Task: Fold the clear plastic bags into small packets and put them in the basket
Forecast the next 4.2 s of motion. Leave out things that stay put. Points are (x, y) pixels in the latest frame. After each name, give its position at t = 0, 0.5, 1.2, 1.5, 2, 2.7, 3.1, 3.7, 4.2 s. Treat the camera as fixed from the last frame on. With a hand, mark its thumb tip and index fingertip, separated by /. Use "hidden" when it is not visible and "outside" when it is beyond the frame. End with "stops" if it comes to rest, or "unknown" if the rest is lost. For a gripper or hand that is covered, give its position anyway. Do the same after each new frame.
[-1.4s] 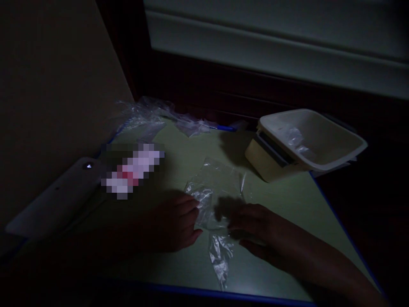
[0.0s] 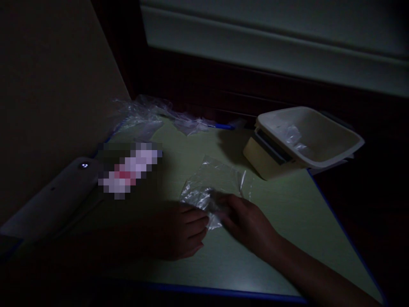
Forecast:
clear plastic bag: (214, 193) (215, 193) (214, 193) (217, 196) (221, 196) (217, 194) (216, 193) (215, 192) (216, 203)
left hand: (205, 240)/(206, 232) (206, 243)/(204, 240) (207, 240)/(194, 227) (201, 220)/(193, 216) (204, 217)/(203, 214) (224, 249)/(224, 237) (222, 249)/(222, 241) (223, 254)/(222, 232) (202, 229)/(196, 221)
right hand: (220, 212)/(218, 209) (215, 215)/(209, 216) (217, 223)/(209, 216) (232, 218)/(220, 214) (256, 222)/(239, 221) (244, 214)/(242, 198) (245, 216)/(239, 208) (240, 217)/(229, 207) (241, 218)/(231, 213)

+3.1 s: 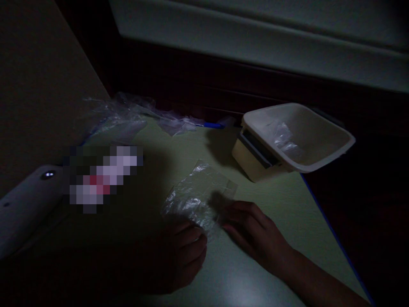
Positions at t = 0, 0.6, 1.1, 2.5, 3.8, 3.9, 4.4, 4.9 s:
clear plastic bag: (200, 200) (199, 200) (199, 212) (194, 222) (191, 224) (191, 224) stops
left hand: (204, 264)/(206, 252) (205, 269)/(206, 244) (180, 245)/(177, 233) (173, 187)/(182, 177) (169, 188)/(177, 192) (168, 190)/(176, 193) (159, 198)/(176, 196) (159, 199)/(174, 194)
right hand: (228, 227)/(222, 217) (224, 226)/(213, 216) (225, 228)/(215, 222) (217, 187)/(216, 182) (222, 187)/(213, 190) (221, 188)/(212, 189) (220, 192)/(211, 189) (203, 199)/(191, 194)

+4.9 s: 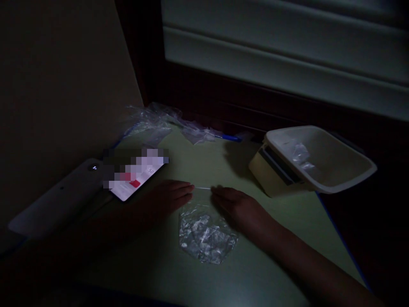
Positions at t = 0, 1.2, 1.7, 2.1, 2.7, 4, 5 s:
clear plastic bag: (206, 226) (208, 229) (206, 232) (206, 233) (200, 234) (208, 235) (208, 239)
left hand: (180, 200)/(193, 197) (190, 203)/(191, 198) (189, 204)/(191, 207) (187, 207)/(191, 213) (181, 228)/(195, 223) (197, 230)/(202, 211) (194, 229)/(203, 212)
right hand: (221, 205)/(209, 199) (229, 199)/(227, 199) (231, 208)/(227, 211) (240, 205)/(225, 196) (206, 265)/(201, 219) (224, 221)/(223, 211) (229, 240)/(223, 222)

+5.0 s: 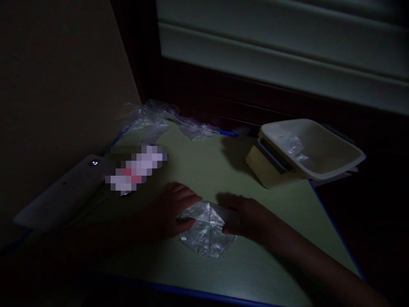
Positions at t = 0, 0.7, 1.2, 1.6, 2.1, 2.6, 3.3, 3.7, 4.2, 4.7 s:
clear plastic bag: (207, 229) (206, 227) (211, 231) (206, 229) (199, 230) (211, 231) (214, 216) (215, 212) (214, 213) (215, 208)
left hand: (194, 220)/(202, 203) (193, 223)/(204, 205) (191, 220)/(195, 225) (193, 220)/(189, 226) (185, 238)/(197, 230) (170, 278)/(190, 238) (203, 232)/(208, 229) (208, 226)/(207, 227) (208, 230)/(204, 233) (210, 223)/(205, 229)
right hand: (227, 229)/(221, 213) (226, 222)/(222, 225) (230, 229)/(222, 232) (228, 242)/(211, 225) (204, 285)/(199, 225) (233, 254)/(226, 216) (232, 223)/(218, 216) (231, 226)/(218, 214) (224, 230)/(218, 224) (223, 229)/(219, 227)

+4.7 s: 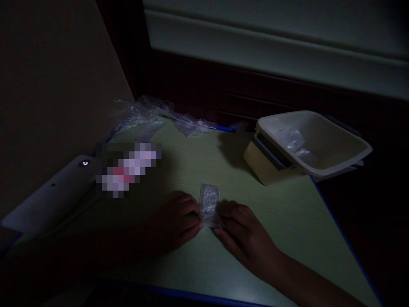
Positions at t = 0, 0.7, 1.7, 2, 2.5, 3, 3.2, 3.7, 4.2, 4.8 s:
clear plastic bag: (210, 207) (209, 208) (210, 207) (212, 209) (209, 219) (202, 219) (201, 219) (202, 220) (204, 215) (214, 226)
left hand: (204, 223)/(199, 229) (202, 212)/(195, 220) (204, 230)/(203, 215) (200, 217)/(205, 215) (197, 212)/(204, 210) (191, 210)/(201, 209) (190, 211)/(200, 208) (195, 220)/(200, 220) (192, 214)/(198, 219) (202, 224)/(203, 217)
right hand: (217, 229)/(213, 227) (218, 223)/(212, 222) (217, 229)/(209, 223) (223, 227)/(214, 227) (220, 227)/(213, 217) (216, 236)/(205, 230) (213, 237)/(203, 228) (212, 237)/(203, 228) (217, 225)/(208, 215) (232, 240)/(219, 233)

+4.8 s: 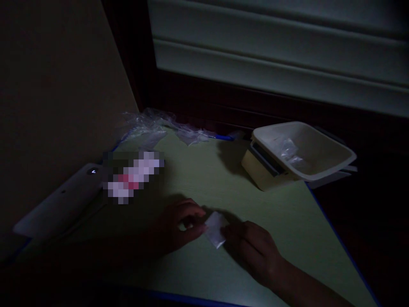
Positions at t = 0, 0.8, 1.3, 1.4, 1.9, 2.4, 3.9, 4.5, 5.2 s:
clear plastic bag: (216, 229) (214, 234) (216, 231) (216, 232) (213, 235) (277, 198) (271, 160) hidden hidden
left hand: (204, 228)/(205, 222) (207, 236)/(206, 231) (208, 231)/(203, 233) (209, 233)/(204, 233) (208, 232)/(206, 233) (211, 214)/(212, 221) (268, 181)/(275, 179) (234, 186)/(244, 176) (188, 198)/(191, 188)
right hand: (233, 242)/(221, 236) (222, 236)/(217, 218) (219, 239)/(216, 216) (219, 235)/(213, 222) (214, 234)/(214, 238) (287, 196)/(283, 201) (278, 170)/(282, 170) (265, 139)/(261, 143) (159, 159)/(158, 152)

